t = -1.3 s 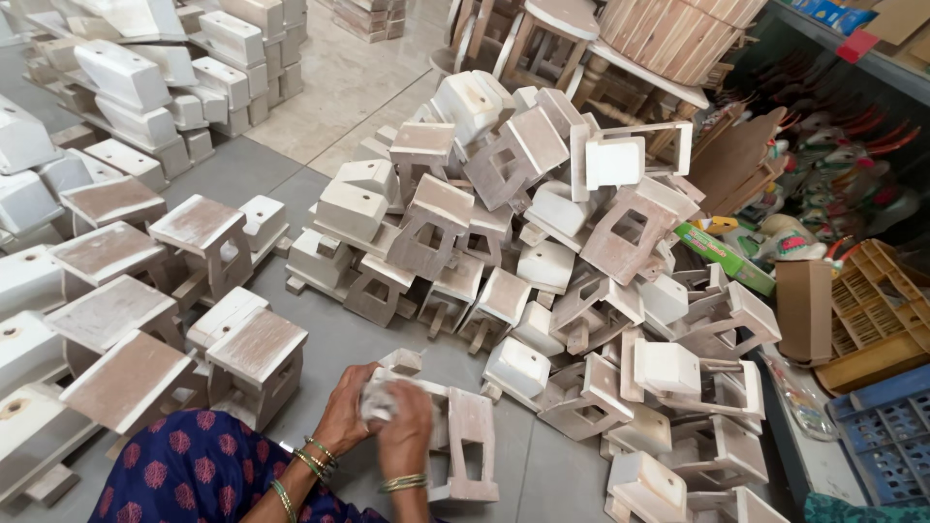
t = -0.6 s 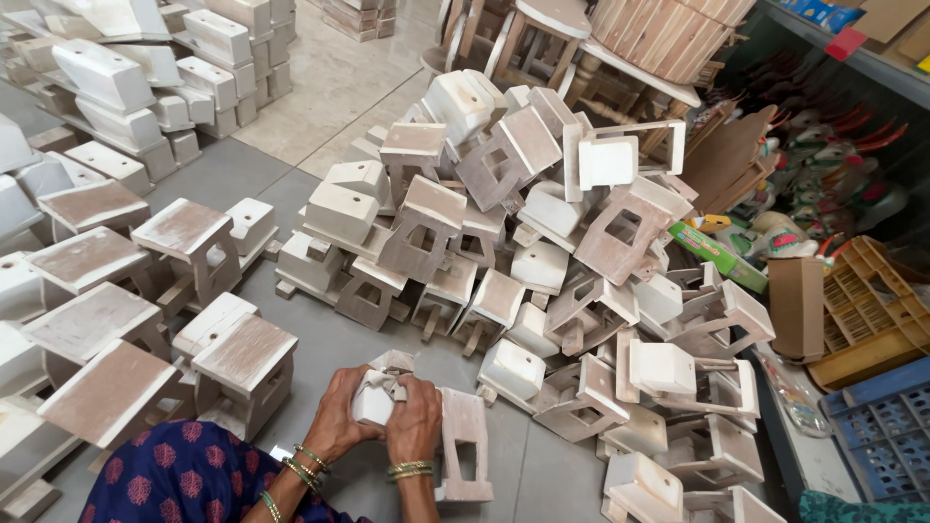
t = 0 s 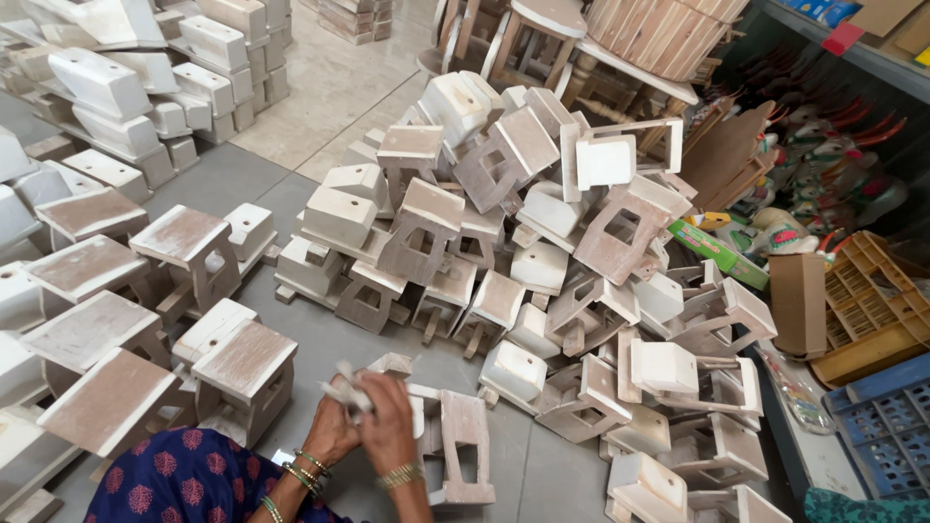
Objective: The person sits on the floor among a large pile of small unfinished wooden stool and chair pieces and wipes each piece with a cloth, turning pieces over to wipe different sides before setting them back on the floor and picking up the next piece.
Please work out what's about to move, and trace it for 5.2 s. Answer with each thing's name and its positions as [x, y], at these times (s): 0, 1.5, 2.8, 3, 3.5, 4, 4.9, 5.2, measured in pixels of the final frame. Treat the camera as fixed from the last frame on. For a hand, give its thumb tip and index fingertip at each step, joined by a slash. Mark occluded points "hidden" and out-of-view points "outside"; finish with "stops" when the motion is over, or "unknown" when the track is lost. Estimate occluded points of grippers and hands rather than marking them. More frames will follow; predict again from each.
gray wiping cloth: [349, 395] [447, 415] [433, 500] [461, 500] [446, 406] [391, 389] [382, 376] [435, 399]
left hand: [376, 414]/[372, 368] [369, 446]/[358, 379] [363, 447]/[348, 379] [365, 444]/[350, 377] [368, 443]/[358, 378] stops
right hand: [377, 412]/[364, 383] [468, 437]/[456, 410] [446, 500]/[445, 481] [467, 507]/[466, 478] [463, 417]/[460, 397] [405, 403]/[406, 384] [414, 385]/[403, 365] [463, 417]/[452, 392]

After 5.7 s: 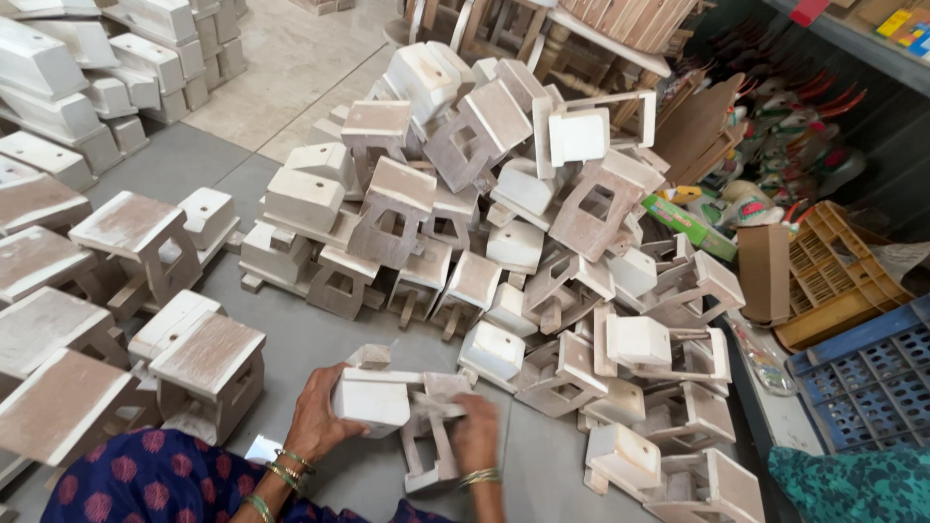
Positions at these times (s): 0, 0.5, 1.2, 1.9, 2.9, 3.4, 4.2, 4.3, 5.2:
gray wiping cloth: [440, 402] [445, 455] [503, 397] [427, 426] [489, 382] [500, 449] [411, 372] [408, 377] [407, 470]
left hand: [364, 432]/[348, 365] [371, 431]/[344, 366] [365, 382]/[342, 400] [365, 379]/[340, 406] [445, 429]/[448, 354] [339, 435]/[372, 348] [357, 449]/[363, 388] [356, 449]/[362, 389] [364, 426]/[366, 377]
right hand: [464, 424]/[453, 398] [449, 472]/[451, 450] [514, 411]/[519, 384] [458, 429]/[437, 399] [488, 378]/[490, 359] [511, 436]/[509, 423] [420, 385]/[422, 362] [416, 393]/[414, 369] [420, 468]/[412, 461]

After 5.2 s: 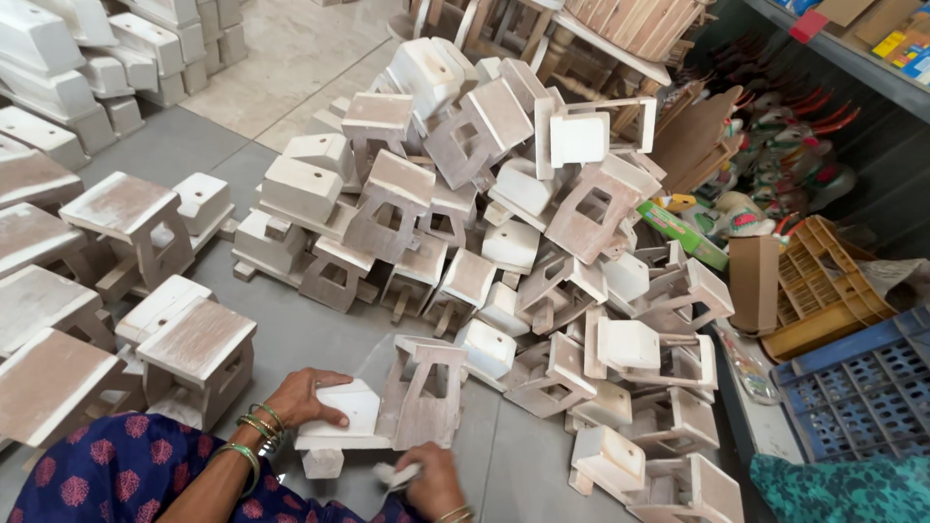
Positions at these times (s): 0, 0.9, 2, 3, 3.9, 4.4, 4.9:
gray wiping cloth: [395, 475] [415, 404] [397, 409] [349, 416] [351, 444] [335, 452] [345, 475]
left hand: [352, 428]/[357, 377] [356, 428]/[353, 380] [352, 368]/[350, 386] [345, 362]/[356, 384] [367, 391]/[355, 385] [369, 398]/[355, 384] [369, 401]/[363, 374]
right hand: [408, 473]/[400, 465] [417, 426]/[424, 400] [391, 417]/[402, 392] [356, 455]/[344, 427] [364, 466]/[349, 453] [335, 476]/[328, 453] [352, 473]/[348, 457]

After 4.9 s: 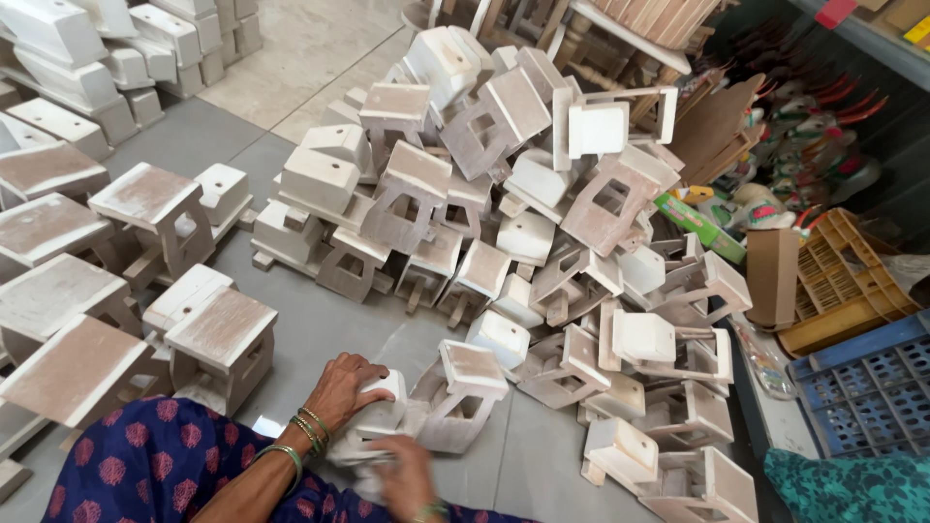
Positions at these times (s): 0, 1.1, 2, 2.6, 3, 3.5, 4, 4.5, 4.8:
wooden toy vehicle body with white hood and brown cab: [421, 408] [426, 404] [430, 403] [425, 402] [421, 400] [419, 398] [395, 395] [394, 388] [395, 379]
gray wiping cloth: [371, 468] [474, 361] [379, 367] [359, 381] [464, 361] [450, 387] [495, 397] [485, 452] [471, 390]
left hand: [395, 395]/[388, 368] [394, 423]/[388, 345] [369, 414]/[370, 353] [373, 392]/[369, 355] [369, 421]/[367, 356] [362, 418]/[362, 354] [445, 378]/[417, 344] [435, 363]/[428, 359] [413, 341]/[419, 344]
right hand: [377, 465]/[374, 449] [480, 381]/[483, 351] [406, 391]/[388, 356] [366, 414]/[356, 377] [483, 367]/[476, 340] [474, 400]/[461, 359] [499, 392]/[501, 378] [494, 449]/[506, 426] [477, 409]/[478, 379]

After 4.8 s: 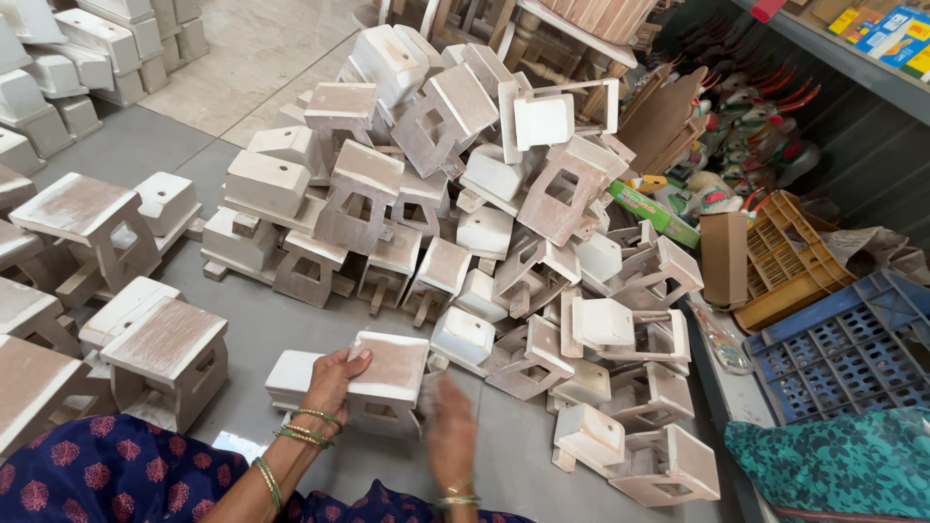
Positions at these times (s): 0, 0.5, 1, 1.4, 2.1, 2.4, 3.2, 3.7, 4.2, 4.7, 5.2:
wooden toy vehicle body with white hood and brown cab: [353, 386] [337, 391] [344, 384] [330, 389] [318, 406] [314, 400] [318, 391] stops
gray wiping cloth: [432, 392] [417, 415] [418, 403] [395, 436] [413, 418] [378, 426] [384, 353] [370, 352] [379, 339] [385, 345] [363, 314]
left hand: [370, 347]/[377, 350] [366, 356]/[371, 359] [313, 329]/[327, 331] [326, 312]/[311, 348] [302, 328]/[297, 377] [315, 335]/[279, 376] [304, 331]/[281, 369] [302, 338]/[281, 375] stops
right hand: [439, 411]/[439, 380] [407, 434]/[402, 416] [426, 402]/[430, 383] [400, 428]/[402, 409] [415, 423]/[423, 399] [393, 418]/[397, 392] [394, 351]/[407, 334] [359, 374]/[366, 349] [365, 348]/[375, 330] [387, 346]/[401, 320] [361, 334]/[358, 306]

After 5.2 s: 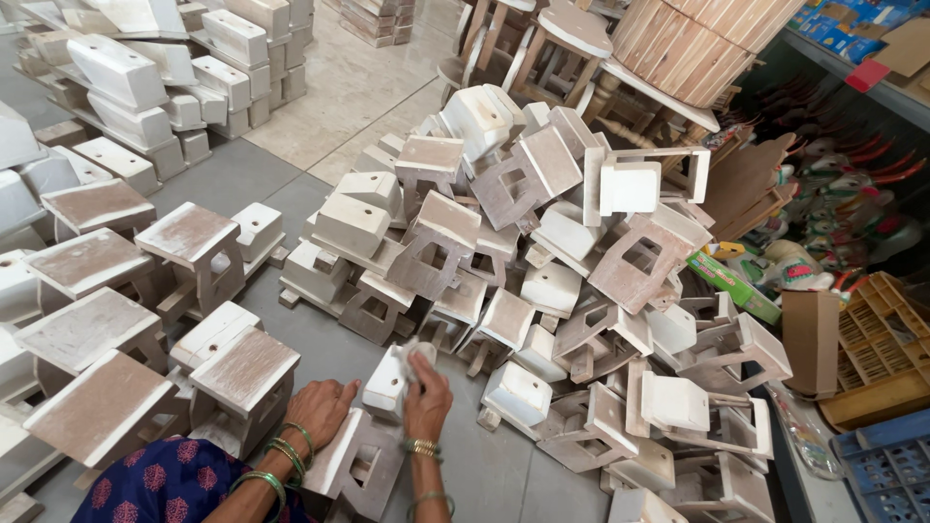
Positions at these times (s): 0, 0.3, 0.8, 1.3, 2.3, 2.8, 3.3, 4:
wooden toy vehicle body with white hood and brown cab: [371, 436] [373, 435] [375, 427] [387, 433] [391, 443] [377, 429] [373, 428] [361, 429]
gray wiping cloth: [417, 359] [412, 429] [391, 453] [396, 479] [394, 504] [389, 466] [379, 507] [407, 500]
left hand: [360, 379]/[336, 412] [360, 378]/[339, 408] [364, 377]/[347, 403] [389, 393]/[371, 416] [404, 404]/[385, 432] [373, 383]/[353, 410] [368, 383]/[349, 410] [361, 385]/[349, 412]
right hand: [413, 379]/[413, 351] [424, 442]/[416, 414] [387, 458]/[399, 434] [388, 497]/[400, 472] [394, 506]/[407, 478] [398, 477]/[403, 437] [380, 495]/[397, 466] [428, 491]/[438, 463]

